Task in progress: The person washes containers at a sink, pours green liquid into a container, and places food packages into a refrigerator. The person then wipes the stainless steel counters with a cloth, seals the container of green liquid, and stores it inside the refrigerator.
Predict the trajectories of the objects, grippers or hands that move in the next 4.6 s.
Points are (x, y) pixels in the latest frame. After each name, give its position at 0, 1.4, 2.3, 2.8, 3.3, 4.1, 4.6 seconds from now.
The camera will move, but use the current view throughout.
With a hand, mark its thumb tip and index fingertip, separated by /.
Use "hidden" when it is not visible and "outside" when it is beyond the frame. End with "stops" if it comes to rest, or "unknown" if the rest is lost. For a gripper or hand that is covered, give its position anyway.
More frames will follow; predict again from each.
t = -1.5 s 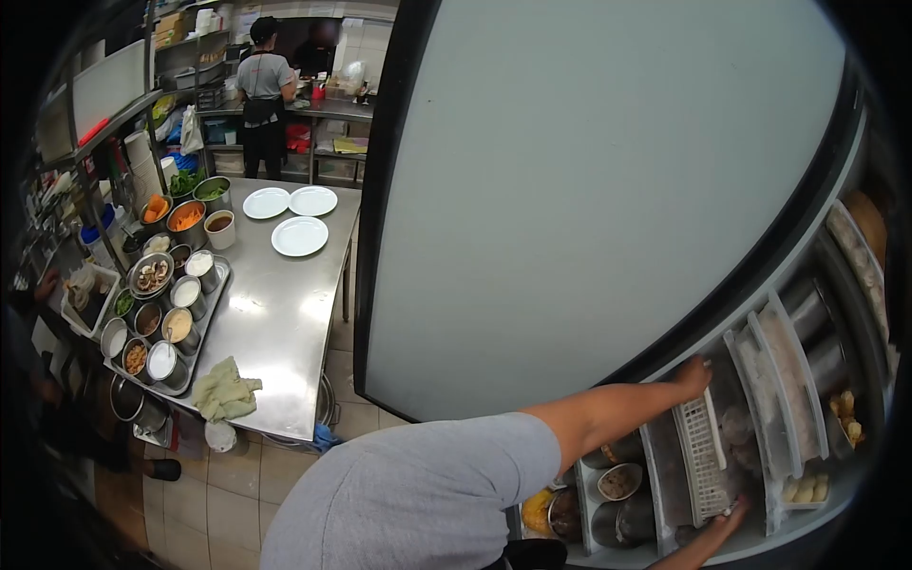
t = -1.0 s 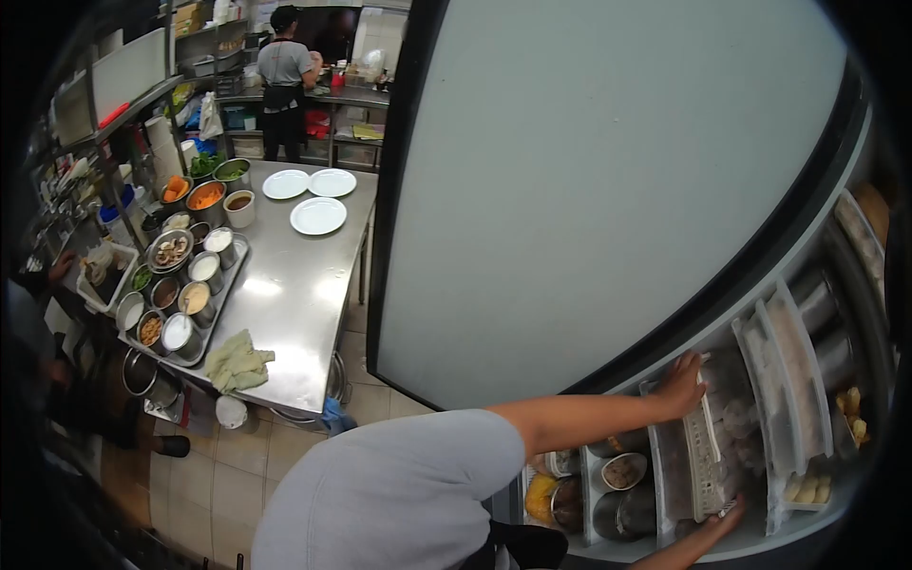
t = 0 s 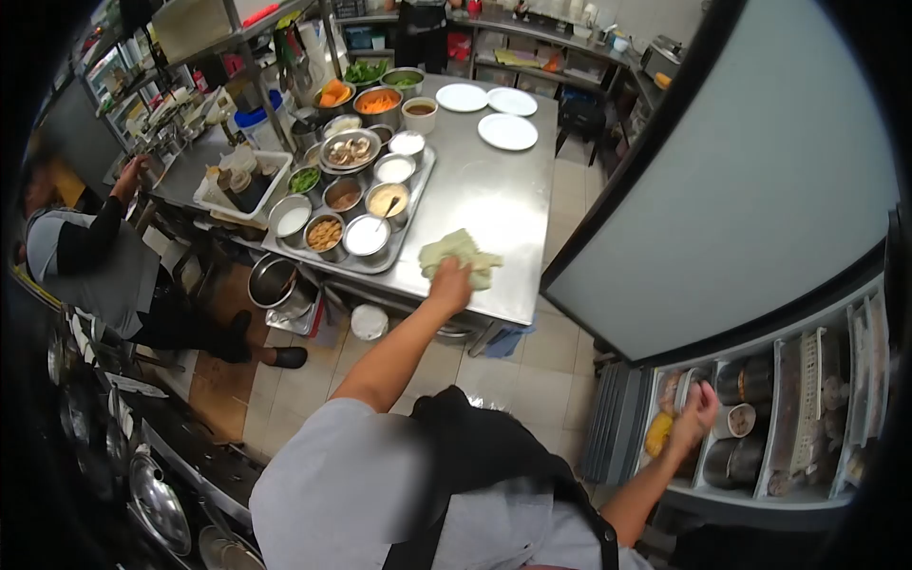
green cloth: (457, 258) (492, 172) (448, 273) (461, 264) (469, 246) (454, 236) (454, 236)
refrigerator door: (734, 214) (708, 214) (710, 244) (728, 406) (751, 434) (770, 437) (767, 442)
left hand: (468, 282)/(468, 267) (514, 179)/(508, 165) (466, 296)/(470, 278) (478, 282)/(472, 268) (488, 251)/(480, 241) (722, 235)/(738, 231) (738, 223)/(745, 221)
right hand: (698, 388)/(704, 385) (580, 153)/(584, 136) (555, 244)/(572, 225) (546, 451)/(576, 453) (618, 484)/(632, 494) (655, 499)/(660, 520) (666, 506)/(667, 527)

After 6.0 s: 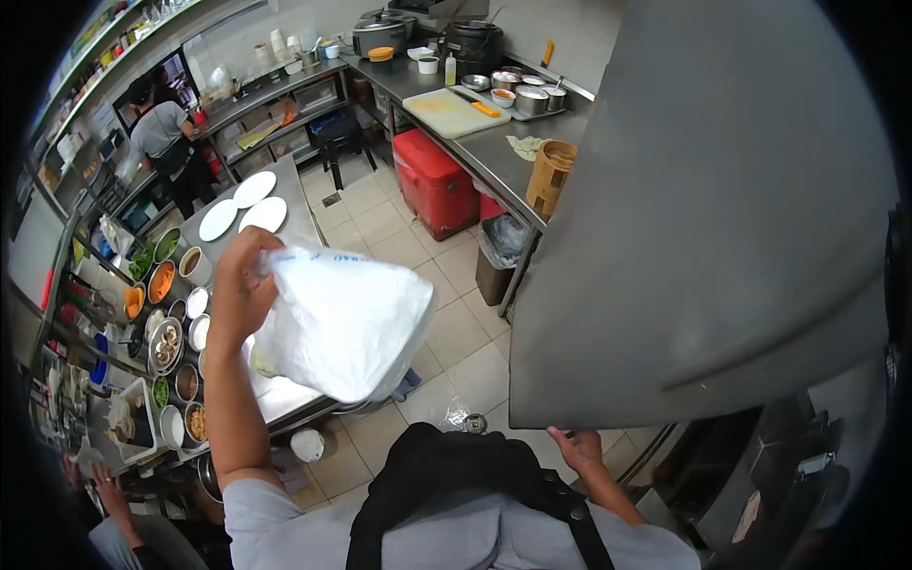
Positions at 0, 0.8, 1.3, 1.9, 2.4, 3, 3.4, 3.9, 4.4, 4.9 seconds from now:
refrigerator door: (698, 249) (481, 68) stops
white plastic bag package: (346, 325) (292, 410) (402, 416) (560, 359) (582, 320) (581, 304) (581, 301) (620, 296) (683, 202) (677, 141)
white slotted plastic basket: hidden (714, 211) (714, 211) (714, 211) (684, 184) (685, 182) (682, 174) (728, 226) stops
left hand: (272, 278)/(275, 252) (216, 379)/(207, 361) (327, 410)/(331, 396) (547, 316)/(565, 299) (581, 275)/(589, 262) (572, 256)/(585, 247) (580, 240)/(597, 230) (675, 234)/(699, 229) (706, 159)/(723, 160) (669, 199)/(686, 176)
right hand: (551, 432)/(563, 426) (409, 394)/(388, 388) (521, 402)/(460, 388) (712, 187)/(729, 183) (696, 157)/(715, 158) (723, 185)/(737, 180) (715, 225)/(727, 212) (687, 334)/(653, 304) (724, 255)/(717, 218) (710, 171)/(718, 178)

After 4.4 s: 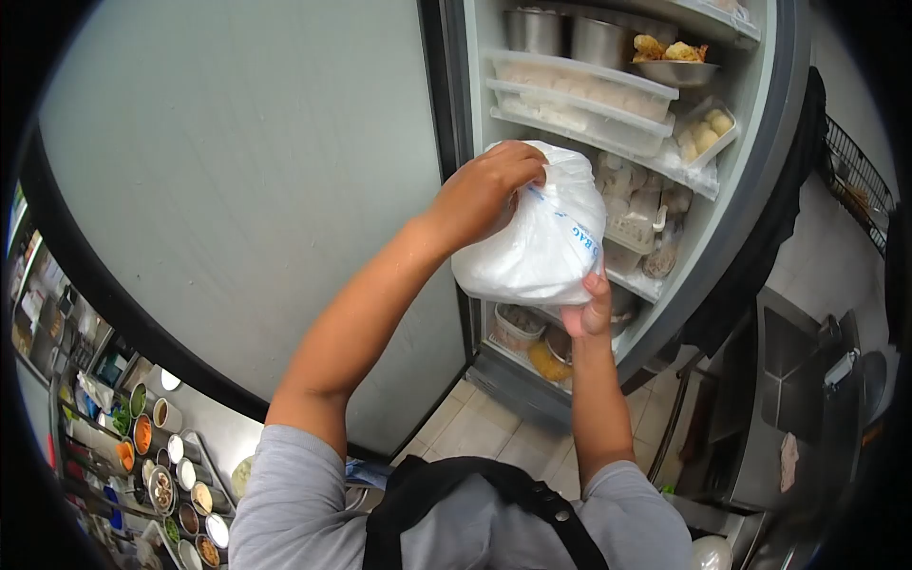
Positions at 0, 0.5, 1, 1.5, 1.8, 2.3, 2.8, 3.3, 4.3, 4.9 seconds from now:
refrigerator door: (249, 207) (249, 207) (249, 207) (249, 207) (249, 207) (249, 207) (249, 207) (285, 314) (527, 303) (532, 272)
white plastic bag package: (534, 235) (529, 161) (517, 174) (513, 164) (514, 165) (537, 153) hidden hidden hidden hidden
left hand: (516, 188)/(534, 178) (503, 247)/(512, 212) (388, 467)/(381, 452) (368, 536)/(357, 523) (349, 558)/(338, 548) (349, 550)/(339, 542) (337, 568)/(327, 562) outside (299, 496)/(292, 490) (267, 460)/(249, 463)
right hand: (592, 278)/(583, 231) (556, 184)/(582, 179) (489, 139)/(520, 118) (507, 140)/(533, 119) (502, 193)/(492, 150) (522, 161)/(510, 126) (342, 300)/(346, 279) (275, 439)/(252, 412) (511, 453)/(533, 432) (514, 400)/(525, 393)

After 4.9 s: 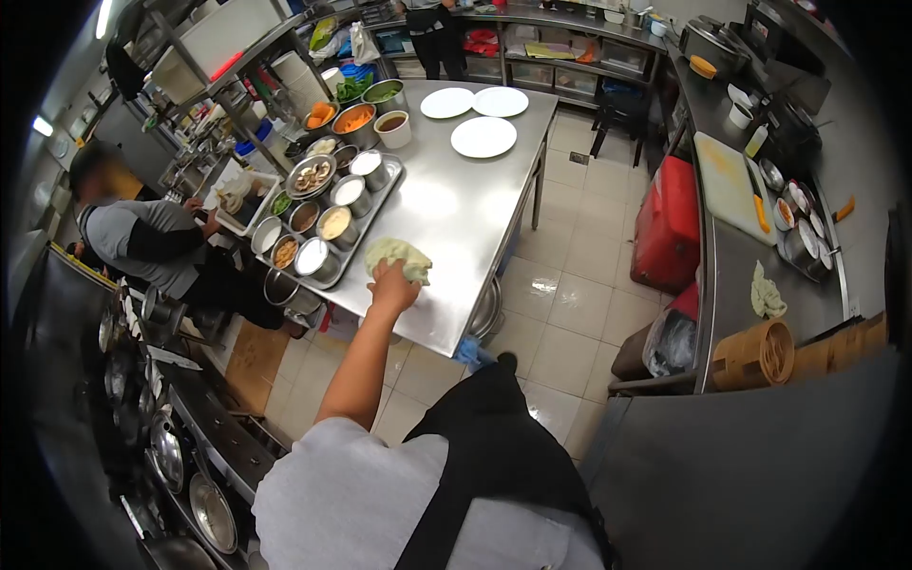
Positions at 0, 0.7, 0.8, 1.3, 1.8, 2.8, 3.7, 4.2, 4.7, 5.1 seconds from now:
white round plate: (483, 138) (481, 138) (478, 140) (445, 187) (447, 180) (441, 198) (433, 206) stops
white round plate: (500, 101) (500, 101) (500, 101) (500, 101) (502, 111) (490, 130) (487, 140) stops
left hand: (419, 282)/(402, 261) (460, 147)/(448, 149) (458, 150)/(446, 151) (423, 198)/(410, 196) (445, 175)/(427, 174) (436, 211)/(417, 219) (418, 252)/(402, 261) (449, 387)/(450, 401) (433, 441)/(432, 453) (394, 260)/(371, 249)
right hand: (588, 499)/(597, 502) (654, 227)/(664, 227) (631, 205)/(639, 201) (522, 124)/(521, 114) (511, 125)/(508, 124) (487, 146)/(483, 141) (466, 106)/(462, 102) (479, 97)/(476, 91) (499, 99)/(493, 92) (504, 129)/(496, 121)

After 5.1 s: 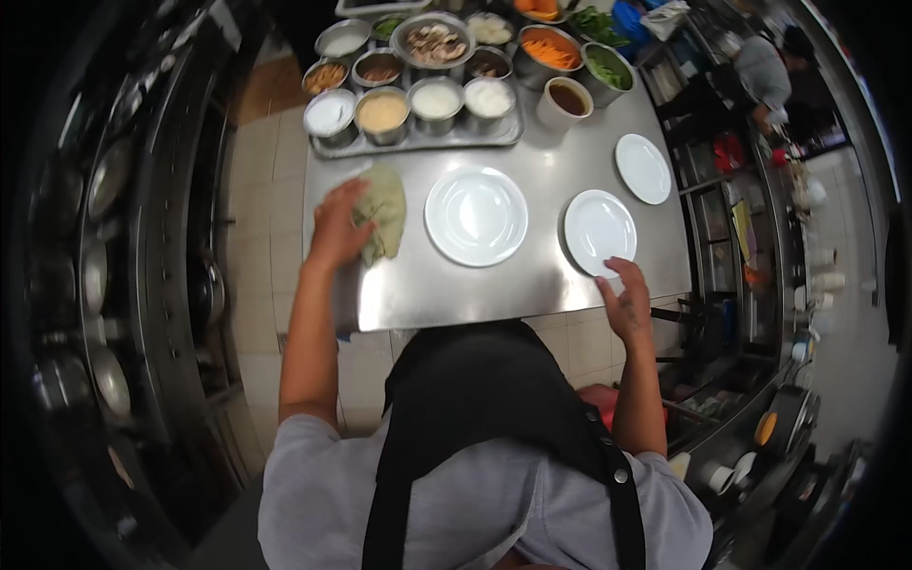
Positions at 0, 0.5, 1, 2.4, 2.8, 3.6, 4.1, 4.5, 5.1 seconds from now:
green cloth: (376, 212) (363, 221) (666, 257) (593, 128) (541, 124) (537, 109) (551, 114) (577, 133) (708, 216)
white cup of brown sauce: (566, 103) (566, 103) (566, 103) (547, 136) (548, 138) (543, 149) (546, 146) (539, 144) (544, 116)
left hand: (361, 223)/(357, 189) (367, 216)/(358, 205) (636, 205)/(628, 188) (538, 119)/(536, 112) (543, 114)/(543, 110) (541, 135)/(534, 131) (555, 146)/(539, 140) (551, 145)/(537, 141) (561, 121)/(554, 117)
right hand: (604, 281)/(613, 265) (591, 306)/(597, 291) (690, 256)/(681, 243) (624, 114)/(610, 112) (565, 104)/(548, 101) (557, 115)/(542, 106) (562, 122)/(543, 112) (592, 131)/(582, 127) (743, 239)/(737, 219)

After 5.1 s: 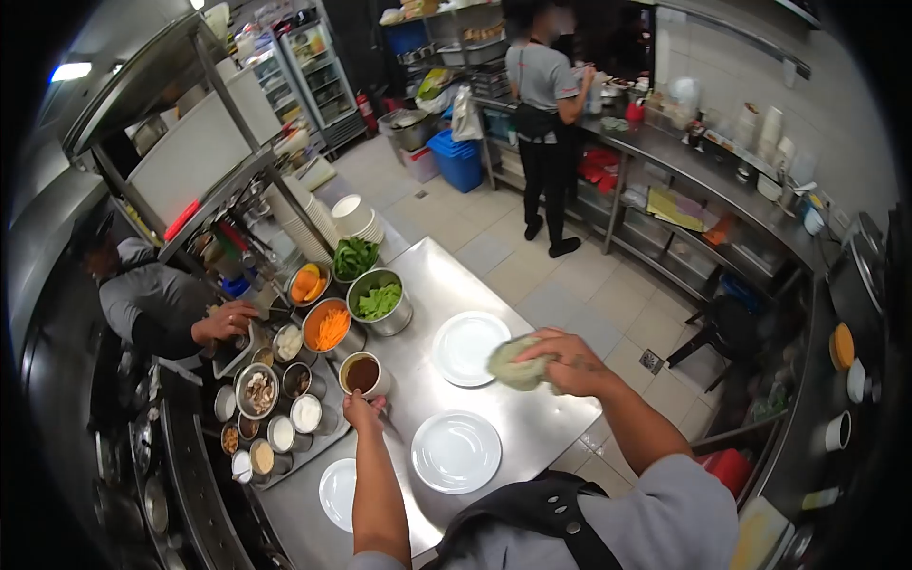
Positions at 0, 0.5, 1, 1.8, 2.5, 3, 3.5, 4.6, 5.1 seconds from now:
green cloth: (520, 362) (666, 518) (717, 541) (809, 435) hidden hidden hidden hidden hidden
container with yellow lid: hidden (840, 335) (840, 335) (840, 335) (840, 335) (837, 352) hidden (711, 171) (631, 146)
left hand: (357, 389)/(356, 386) (356, 388)/(353, 380) (630, 519)/(634, 502) (696, 389)/(683, 377) (703, 301)/(696, 305) (643, 294)/(639, 297) unknown
right hand: (550, 370)/(520, 362) (665, 535)/(676, 514) (720, 540)/(730, 539) (823, 420)/(825, 424) (857, 342)/(846, 353) (839, 368)/(833, 368) unknown

